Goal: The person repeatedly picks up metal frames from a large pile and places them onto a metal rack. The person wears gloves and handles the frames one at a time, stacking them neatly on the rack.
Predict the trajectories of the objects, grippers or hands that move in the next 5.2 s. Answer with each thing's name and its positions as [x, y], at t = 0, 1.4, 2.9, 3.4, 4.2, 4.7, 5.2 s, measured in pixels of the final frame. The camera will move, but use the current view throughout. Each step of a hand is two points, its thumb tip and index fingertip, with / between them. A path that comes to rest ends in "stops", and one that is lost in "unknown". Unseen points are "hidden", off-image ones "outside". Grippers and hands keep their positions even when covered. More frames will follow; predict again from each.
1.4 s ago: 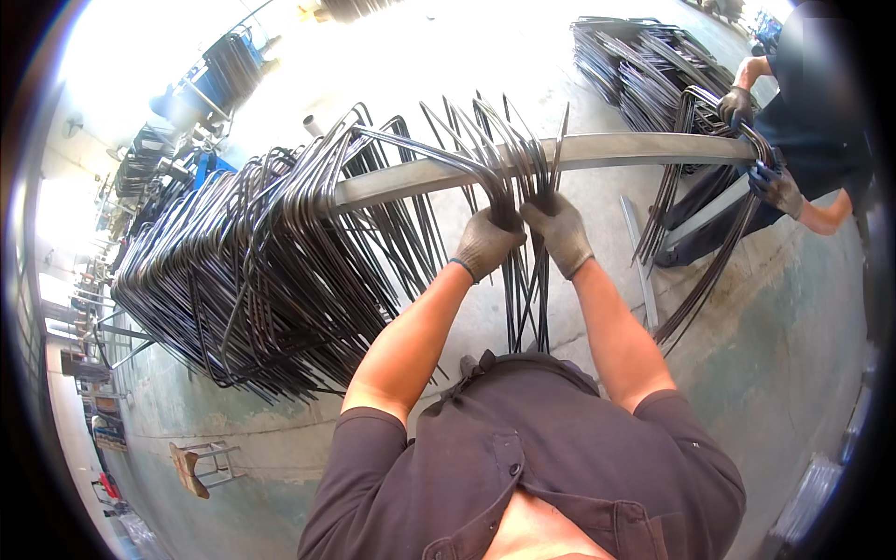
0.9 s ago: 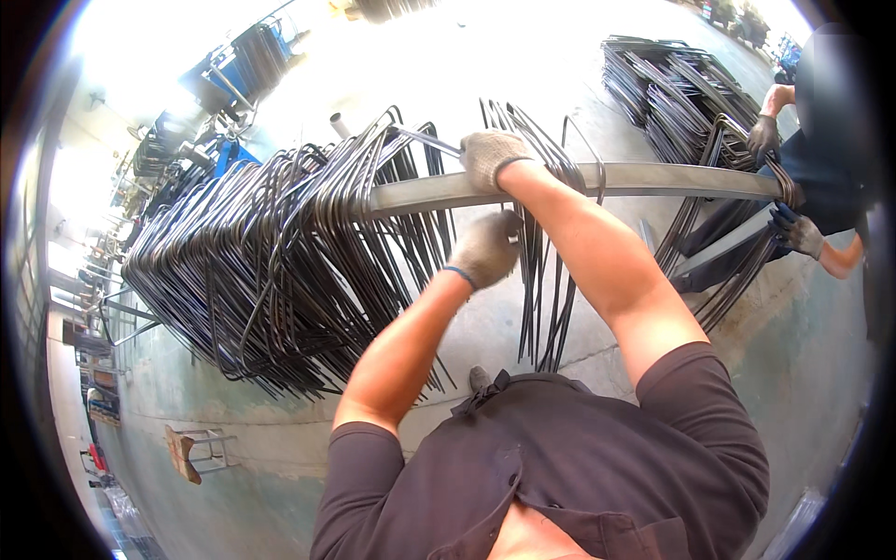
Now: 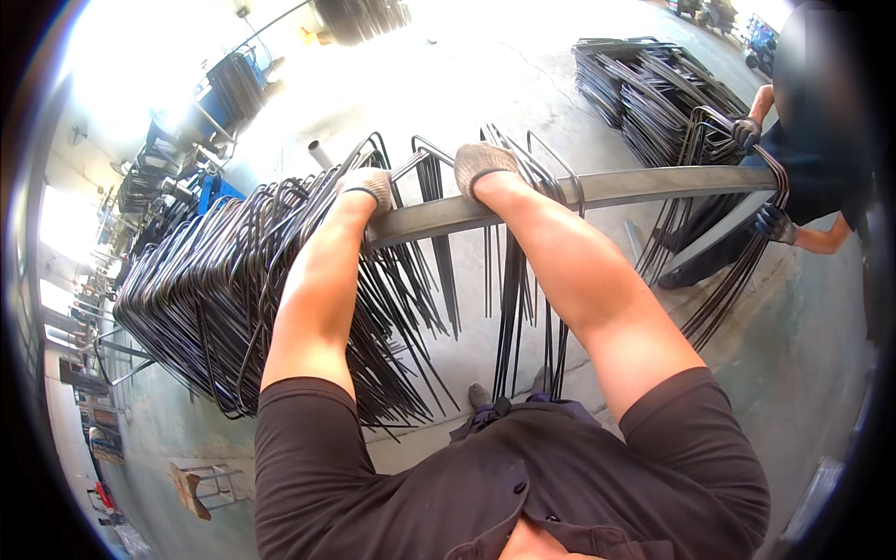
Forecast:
bunch of bent black metal frames: [521, 189] [659, 193] [696, 176] stops
bunch of U-shaped steel frames: hidden hidden [377, 259] [456, 235] [458, 210] [464, 208] [466, 204]
left hand: [377, 204]/[378, 196] [370, 180]/[372, 173] [304, 293]/[299, 260] [309, 386]/[299, 370] [441, 182]/[436, 179] [417, 189]/[406, 177] [449, 175]/[444, 173]
right hand: [464, 170]/[464, 171] [653, 158]/[642, 134] [357, 244]/[348, 218] [436, 225]/[434, 188] [447, 228]/[469, 179] [455, 226]/[485, 177] [457, 222]/[475, 184]

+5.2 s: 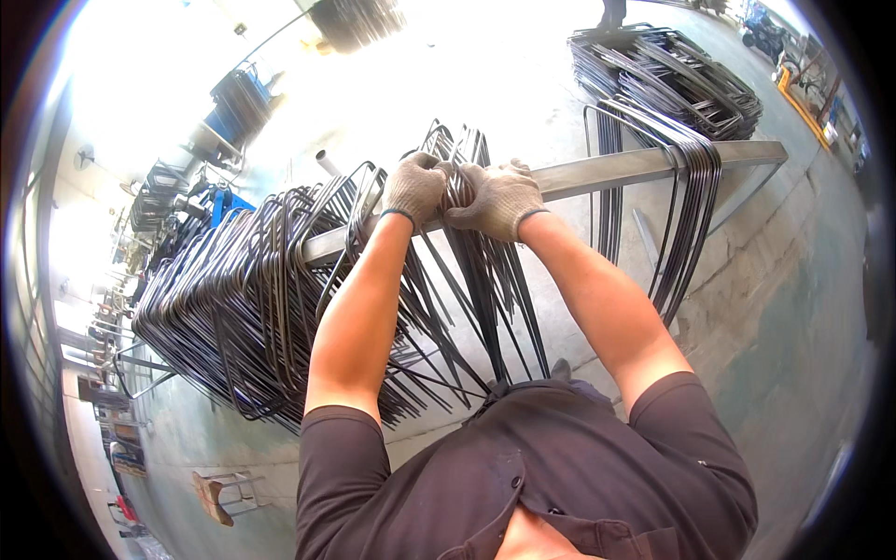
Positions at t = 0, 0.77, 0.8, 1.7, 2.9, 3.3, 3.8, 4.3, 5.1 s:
small bunch of bent metal frames: hidden hidden hidden [450, 221] [503, 204] [523, 197] [547, 188] [569, 176] [569, 176]
bunch of U-shaped steel frames: [462, 196] [449, 188] [450, 189] [427, 215] stops
left hand: [444, 170]/[440, 168] [388, 195]/[391, 191] [389, 196]/[393, 192] [393, 194]/[395, 189] [391, 198]/[392, 192] stops
right hand: [453, 214]/[469, 177] [455, 208]/[466, 174] [455, 207]/[465, 173] [456, 240]/[459, 248] [503, 233]/[495, 222] [535, 273]/[530, 270] [546, 243]/[542, 239] [496, 261]/[506, 235] [510, 219]/[516, 206]

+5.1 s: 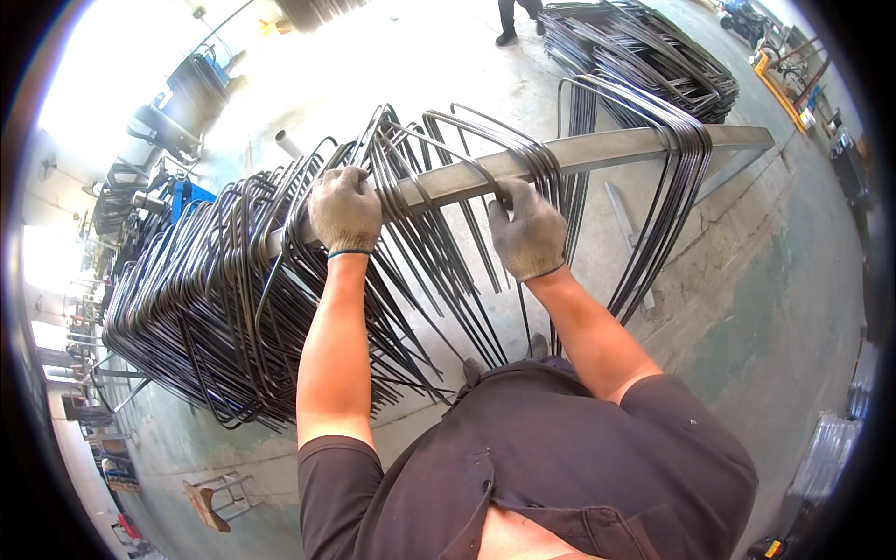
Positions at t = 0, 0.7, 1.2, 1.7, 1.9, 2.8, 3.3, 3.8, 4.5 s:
bunch of U-shaped steel frames: [399, 196] [402, 196] [398, 197] [398, 197] [403, 198] [410, 227] [461, 244] [445, 240] [462, 260]
single bent metal frame: [476, 168] [505, 141] [512, 141] [464, 177] [428, 202] hidden hidden hidden hidden
tangled bent metal frames: hidden hidden [323, 167] [315, 174] [322, 172] [303, 205] [295, 254] [305, 220] [326, 209]
left hand: [361, 180]/[361, 177] [357, 179]/[361, 175] [317, 180]/[319, 172] [305, 194]/[308, 188] [340, 189]/[335, 184] [300, 238]/[275, 227] [277, 319]/[269, 294] [301, 241]/[293, 224] [361, 237]/[348, 247]
right hand: [495, 200]/[501, 186] [504, 136]/[512, 139] [512, 138]/[522, 145] [473, 179]/[485, 178] [424, 225]/[436, 223] [414, 288]/[417, 283] [505, 348]/[513, 348] [465, 331]/[469, 323] [504, 369]/[506, 365]

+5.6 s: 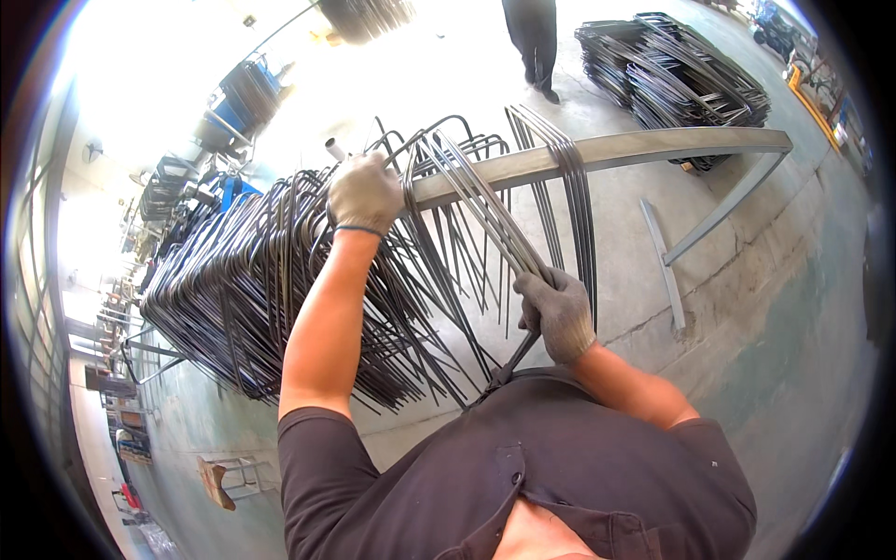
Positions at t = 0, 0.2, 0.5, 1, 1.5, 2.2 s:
bunch of U-shaped steel frames: [497, 224] [488, 185] [503, 216] [479, 233] [452, 223] [458, 203]
tangled bent metal frames: [381, 165] [386, 168] [357, 172] [354, 187] [303, 236] [326, 241]
left hand: [388, 170]/[378, 169] [400, 175]/[386, 176] [360, 190]/[354, 191] [347, 221]/[353, 202] [292, 270]/[284, 262] [347, 276]/[315, 270]
right hand: [522, 275]/[522, 293] [505, 217]/[503, 232] [530, 275]/[526, 289] [502, 300]/[501, 306] [446, 278]/[455, 287] [351, 256]/[380, 234]

